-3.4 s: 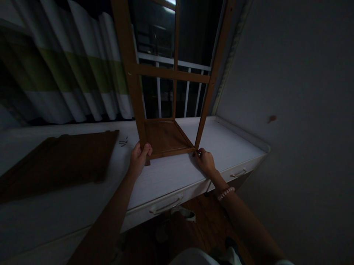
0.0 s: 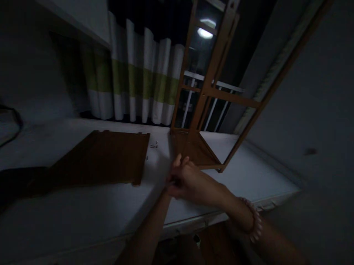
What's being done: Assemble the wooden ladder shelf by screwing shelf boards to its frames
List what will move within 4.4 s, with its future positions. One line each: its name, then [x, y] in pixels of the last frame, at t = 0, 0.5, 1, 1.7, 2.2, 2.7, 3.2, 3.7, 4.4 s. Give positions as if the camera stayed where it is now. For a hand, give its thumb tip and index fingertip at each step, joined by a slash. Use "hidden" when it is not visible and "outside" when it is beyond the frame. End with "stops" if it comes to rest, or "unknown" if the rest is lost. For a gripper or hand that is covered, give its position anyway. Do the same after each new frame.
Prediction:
right hand: [170, 186]/[169, 192] [236, 180]/[231, 183] [226, 172]/[223, 175] [228, 169]/[226, 175] [226, 168]/[224, 173] stops

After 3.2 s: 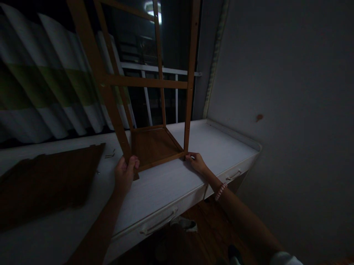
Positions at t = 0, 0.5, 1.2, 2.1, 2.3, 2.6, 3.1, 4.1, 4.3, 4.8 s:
right hand: [186, 156]/[185, 160] [186, 155]/[186, 160] [188, 156]/[186, 160] [188, 155]/[186, 159] [187, 155]/[186, 158] [187, 156]/[186, 158] [188, 156]/[187, 158] [193, 163]/[190, 163] [190, 164]/[189, 166] [190, 162]/[190, 165]

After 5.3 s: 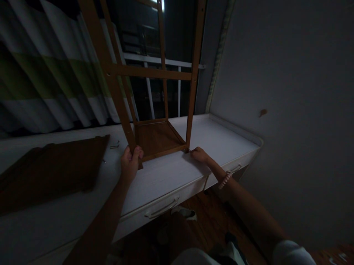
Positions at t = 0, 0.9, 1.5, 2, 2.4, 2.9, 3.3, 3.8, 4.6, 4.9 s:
right hand: [190, 153]/[190, 158] [188, 151]/[188, 156] [192, 155]/[190, 149] [192, 155]/[194, 154] [191, 153]/[193, 159] [189, 153]/[192, 152] [188, 156]/[187, 151] [191, 153]/[193, 158] [189, 154]/[191, 154] [191, 155]/[190, 152]

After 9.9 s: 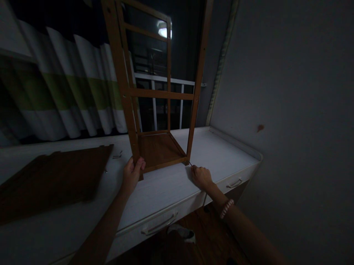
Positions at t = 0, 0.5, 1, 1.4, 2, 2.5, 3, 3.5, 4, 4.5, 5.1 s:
wooden ladder side frame: [163, 94] [162, 94] [163, 94] [162, 94] [162, 94] [163, 94] [163, 94] [165, 94] [167, 95] [169, 96] [173, 98]
left hand: [143, 158]/[141, 163] [144, 158]/[141, 163] [144, 158]/[141, 163] [143, 158]/[141, 163] [143, 158]/[141, 163] [142, 159]/[142, 163] [143, 159]/[143, 164] [142, 160]/[143, 165] [144, 162]/[143, 167] [139, 177]/[135, 179] [143, 180]/[142, 184]

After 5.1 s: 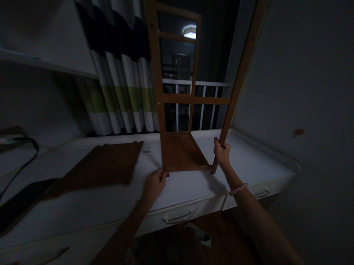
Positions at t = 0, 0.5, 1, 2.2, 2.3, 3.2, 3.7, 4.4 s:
small metal screw: [165, 173] [169, 173] [169, 173] [170, 174] [170, 174] hidden hidden [155, 167]
left hand: [166, 173]/[166, 177] [170, 174]/[169, 171] [170, 175]/[169, 170] [173, 175]/[171, 173] [174, 174]/[171, 174] [172, 171]/[170, 170] [157, 169]/[156, 175] [209, 179]/[208, 179]

